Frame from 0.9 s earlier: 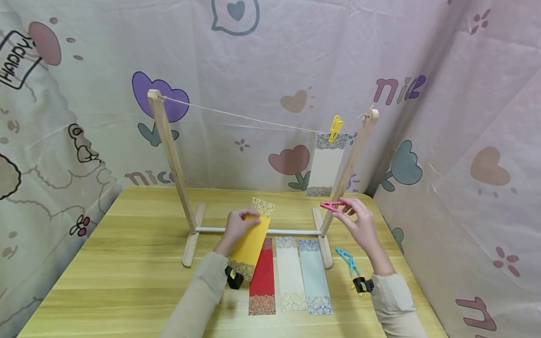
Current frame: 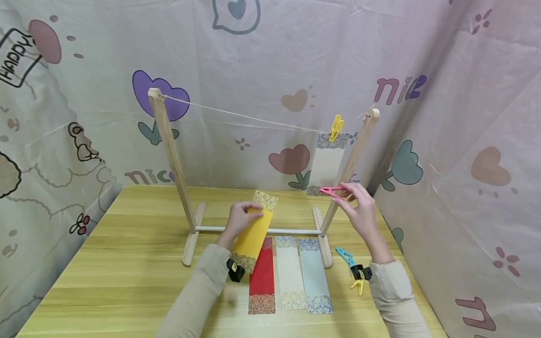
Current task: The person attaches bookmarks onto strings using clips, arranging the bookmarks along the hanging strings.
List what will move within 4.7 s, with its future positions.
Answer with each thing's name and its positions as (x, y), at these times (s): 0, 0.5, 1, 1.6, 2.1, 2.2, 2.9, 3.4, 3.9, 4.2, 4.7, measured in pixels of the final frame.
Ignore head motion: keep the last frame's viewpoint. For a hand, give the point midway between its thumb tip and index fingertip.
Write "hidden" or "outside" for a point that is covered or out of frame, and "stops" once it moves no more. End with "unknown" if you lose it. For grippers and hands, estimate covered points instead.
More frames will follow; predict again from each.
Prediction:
yellow bookmark: (254, 232) (257, 225) (261, 218) (265, 209) (270, 201) (271, 199) (279, 188) (283, 180) (285, 173) (286, 170) (288, 166)
red clip: (330, 192) (329, 182) (329, 172) (329, 156) (325, 143) (325, 141) (323, 129) (320, 125) (315, 126) (313, 126) (309, 129)
left hand: (256, 212) (259, 206) (263, 199) (268, 191) (274, 183) (275, 182) (284, 170) (288, 163) (289, 156) (291, 154) (293, 150)
right hand: (333, 193) (331, 184) (332, 173) (331, 155) (326, 141) (326, 139) (325, 126) (321, 121) (316, 121) (314, 121) (307, 124)

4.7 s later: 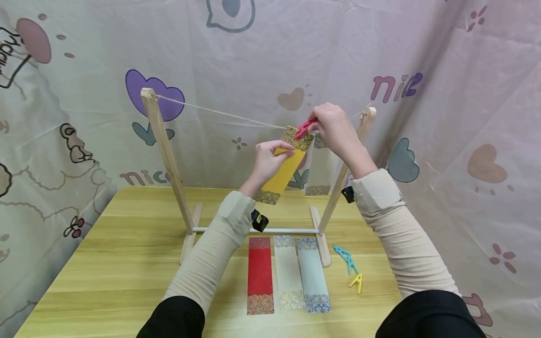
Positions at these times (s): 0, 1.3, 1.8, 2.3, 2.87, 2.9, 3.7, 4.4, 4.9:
left hand: (290, 150) (283, 157) (274, 161) (268, 169) (260, 183) (260, 183) (257, 200) (255, 209) (254, 216)
right hand: (303, 123) (300, 130) (306, 129) (315, 127) (327, 135) (328, 136) (337, 165) (340, 182) (341, 192)

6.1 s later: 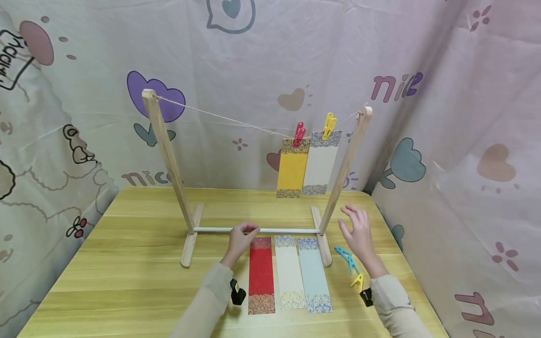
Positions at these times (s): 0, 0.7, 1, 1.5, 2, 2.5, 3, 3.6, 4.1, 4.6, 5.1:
left hand: (253, 231) (252, 236) (254, 239) (256, 246) (259, 254) stops
right hand: (337, 216) (337, 231) (338, 236) (335, 246) (334, 251) (335, 255) (337, 256) (339, 257) (338, 258) (340, 259) (340, 253)

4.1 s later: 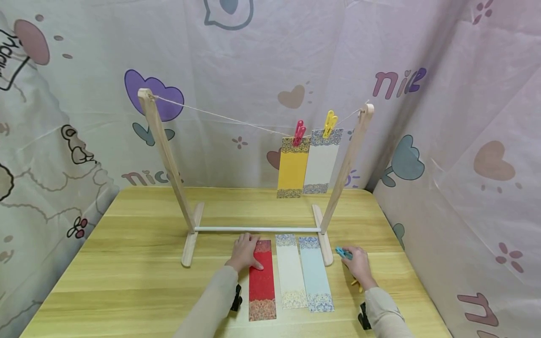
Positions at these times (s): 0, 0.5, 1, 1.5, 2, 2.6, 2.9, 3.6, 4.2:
red bookmark: (262, 280) (262, 280) (262, 278) (261, 274) (260, 273) (256, 270) (255, 270) (254, 265) (255, 257)
light blue clip: (343, 253) (343, 252) (342, 249) (343, 245) (343, 239) (346, 235) (344, 233) (341, 225) (339, 216)
left hand: (257, 254) (256, 255) (257, 254) (257, 250) (253, 247) (251, 245) (251, 243) (249, 237) (251, 231)
right hand: (340, 257) (342, 258) (341, 252) (342, 247) (342, 242) (345, 239) (344, 236) (340, 228) (340, 218)

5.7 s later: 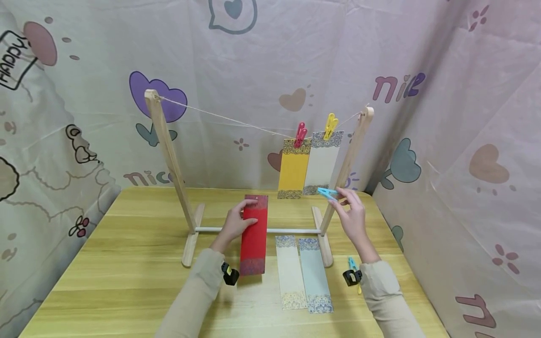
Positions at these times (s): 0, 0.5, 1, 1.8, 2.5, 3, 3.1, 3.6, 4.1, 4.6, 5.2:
red bookmark: (254, 235) (254, 229) (254, 224) (255, 214) (255, 204) (253, 197) (253, 195) (254, 190) (256, 185) (258, 176) (260, 171)
light blue clip: (327, 193) (325, 184) (321, 175) (314, 159) (301, 144) (294, 133) (294, 131) (286, 127) (282, 127) (277, 128) (274, 132)
left hand: (251, 212) (251, 205) (251, 201) (253, 192) (254, 184) (252, 177) (252, 176) (252, 170) (254, 164) (257, 157) (260, 153)
right hand: (329, 195) (327, 186) (324, 175) (317, 159) (303, 142) (295, 130) (294, 129) (287, 124) (283, 123) (279, 122) (275, 127)

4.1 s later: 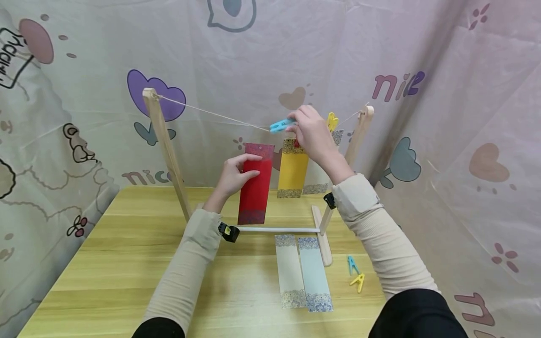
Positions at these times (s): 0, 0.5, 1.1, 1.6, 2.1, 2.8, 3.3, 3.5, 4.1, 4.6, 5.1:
red bookmark: (255, 184) (258, 175) (260, 170) (258, 167) (258, 167) (259, 168) (267, 170) stops
light blue clip: (281, 126) (277, 127) (273, 132) stops
left hand: (254, 164) (257, 156) (260, 152) (259, 153) (257, 153) (257, 156) (254, 159) (252, 160) (245, 166) (242, 174) (245, 183)
right hand: (282, 122) (279, 121) (275, 126) (272, 126) (269, 128) (272, 123) (281, 123) (286, 122) (304, 129) (315, 144) (320, 160)

